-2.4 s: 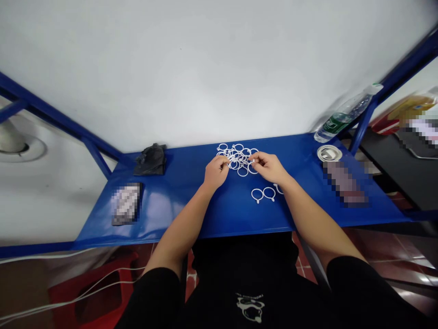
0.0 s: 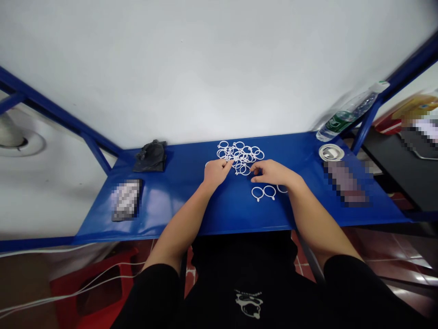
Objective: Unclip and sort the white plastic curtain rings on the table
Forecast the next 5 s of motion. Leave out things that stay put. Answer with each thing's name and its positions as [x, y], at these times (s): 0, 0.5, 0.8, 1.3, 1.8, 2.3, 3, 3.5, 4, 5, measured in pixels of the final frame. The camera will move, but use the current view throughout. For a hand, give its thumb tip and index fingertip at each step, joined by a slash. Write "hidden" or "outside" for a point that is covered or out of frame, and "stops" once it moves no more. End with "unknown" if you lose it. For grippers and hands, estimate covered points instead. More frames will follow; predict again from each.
white plastic curtain ring: [257, 192] [252, 187] [250, 189] [248, 176] [248, 175] [248, 174] [243, 170] [241, 169] [240, 164] hidden
white plastic curtain ring: [270, 191] [270, 191] [270, 191] [270, 191] [270, 191] [270, 191] [270, 191] [270, 191] [270, 191] [261, 185]
left hand: [233, 160]/[221, 172] [223, 154]/[224, 164] [217, 155]/[225, 159] [223, 163]/[226, 159] [223, 169]/[227, 164] [224, 165]/[229, 162] [240, 170]/[242, 166] [237, 171]/[240, 171] [232, 170]/[238, 169] [231, 165]/[237, 163]
right hand: [252, 180]/[250, 174] [250, 182]/[251, 185] [250, 185]/[251, 185] [248, 172]/[251, 173] [248, 171]/[250, 173] [248, 171]/[250, 173] [244, 166]/[245, 168] [244, 167]/[248, 170] [244, 165]/[242, 165] [255, 184]/[257, 176]

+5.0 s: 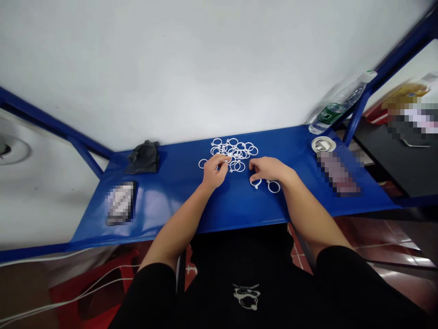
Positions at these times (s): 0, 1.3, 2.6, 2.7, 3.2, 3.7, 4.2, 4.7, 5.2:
white plastic curtain ring: [255, 181] [249, 158] hidden hidden hidden hidden hidden hidden hidden
white plastic curtain ring: [274, 186] [274, 186] [274, 187] [272, 185] [271, 175] [262, 177] [253, 179] [241, 162] [242, 163]
left hand: [225, 162]/[231, 160] [225, 160]/[227, 156] [265, 212]/[274, 192] [265, 211]/[273, 190] [261, 203]/[265, 189] [267, 207]/[272, 181] [253, 188]/[256, 186] [241, 170]/[243, 171] [242, 173]/[246, 172]
right hand: [250, 179]/[252, 172] [253, 161]/[248, 159] [256, 153]/[249, 153] [256, 153]/[249, 153] [258, 151]/[251, 156] [243, 161]/[236, 150] [247, 154]/[243, 153] [242, 160]/[237, 162] [243, 163]/[242, 167]

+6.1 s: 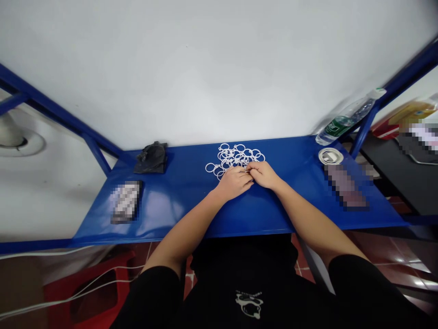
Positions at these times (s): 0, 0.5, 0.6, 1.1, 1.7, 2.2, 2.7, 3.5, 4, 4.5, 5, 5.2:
white plastic curtain ring: [247, 170] [247, 164] [246, 160] hidden hidden hidden hidden hidden hidden hidden hidden hidden
left hand: [252, 181]/[252, 180] [247, 173]/[248, 171] [242, 169]/[243, 163] [237, 165]/[227, 153] [239, 167]/[234, 153] [240, 178]/[230, 154] [239, 172]/[231, 156] [239, 171]/[232, 156] [238, 169]/[235, 159] [239, 168]/[239, 163] [243, 171]/[244, 172] [246, 175]/[246, 173]
right hand: [251, 172]/[247, 176] [252, 165]/[244, 161] [252, 164]/[244, 156] [244, 173]/[247, 152] [240, 177]/[242, 154] [240, 170]/[239, 150] [244, 163]/[241, 150] [250, 157]/[248, 152] [246, 178]/[243, 174] [248, 178]/[248, 179] [249, 174]/[250, 176] [249, 173]/[250, 175]

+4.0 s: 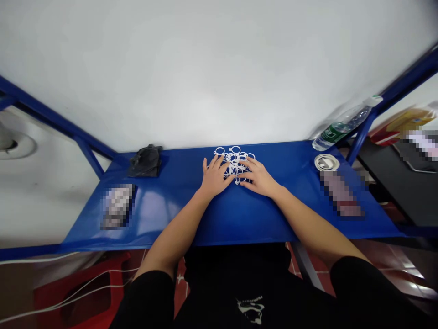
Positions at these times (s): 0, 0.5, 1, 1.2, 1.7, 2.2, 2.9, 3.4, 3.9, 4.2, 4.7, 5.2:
white plastic curtain ring: hidden [250, 176] [253, 174] [250, 174] [251, 180] [250, 182] [265, 169] [263, 174] stops
white plastic curtain ring: hidden hidden hidden hidden hidden hidden [245, 180] [246, 185] [247, 191] [243, 187] [242, 179] [242, 181]
left hand: [234, 174]/[231, 164] [234, 173]/[234, 169] [238, 178]/[239, 179] [240, 182]/[241, 179] [241, 179]/[242, 178] [242, 181]/[242, 181] [229, 169]/[229, 166] [236, 174]/[236, 171] [239, 178]/[240, 175] [243, 180]/[246, 181] [244, 180]/[243, 181] [244, 181]/[244, 184]
right hand: [241, 184]/[238, 179] [243, 185]/[243, 185] [244, 181]/[245, 183] [243, 180]/[245, 182] [244, 179]/[243, 176] [244, 179]/[243, 181] [266, 166]/[263, 164] [249, 180]/[245, 180] [249, 185]/[247, 185] [246, 181]/[242, 180] [246, 180]/[244, 180] [246, 182]/[245, 183]

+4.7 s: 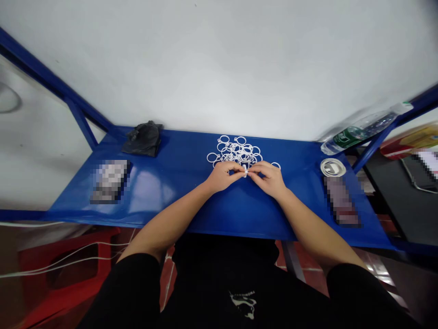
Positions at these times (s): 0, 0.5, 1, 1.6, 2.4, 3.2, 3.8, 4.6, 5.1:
white plastic curtain ring: [245, 171] [245, 173] [247, 171] [270, 164] hidden hidden hidden hidden hidden
white plastic curtain ring: hidden hidden hidden hidden [256, 160] [246, 170] [245, 171] [263, 164] [282, 174]
right hand: [249, 172]/[247, 172] [249, 175]/[247, 176] [249, 173]/[245, 173] [268, 163]/[268, 162] [256, 163]/[253, 161] [247, 171]/[243, 169] [247, 173]/[244, 172] [261, 163]/[256, 161] [253, 167]/[250, 156]

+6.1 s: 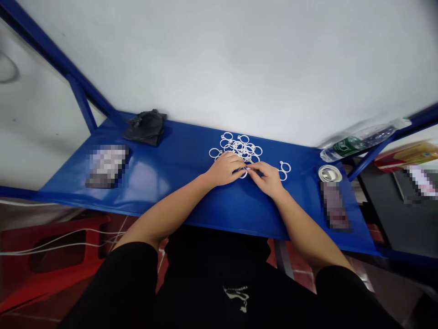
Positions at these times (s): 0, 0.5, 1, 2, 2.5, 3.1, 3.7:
white plastic curtain ring: [243, 173] [246, 172] [243, 174] [270, 175] [272, 174] [276, 171] [276, 171]
left hand: [246, 170]/[247, 169] [246, 170]/[247, 170] [244, 173]/[246, 174] [245, 167]/[246, 167] [245, 168]/[247, 168] [242, 162]/[248, 157] [245, 165]/[247, 163]
right hand: [248, 170]/[245, 168] [249, 170]/[244, 166] [247, 173]/[245, 174] [275, 160]/[272, 158] [255, 164]/[252, 159] [246, 171]/[245, 171] [245, 174]/[244, 172]

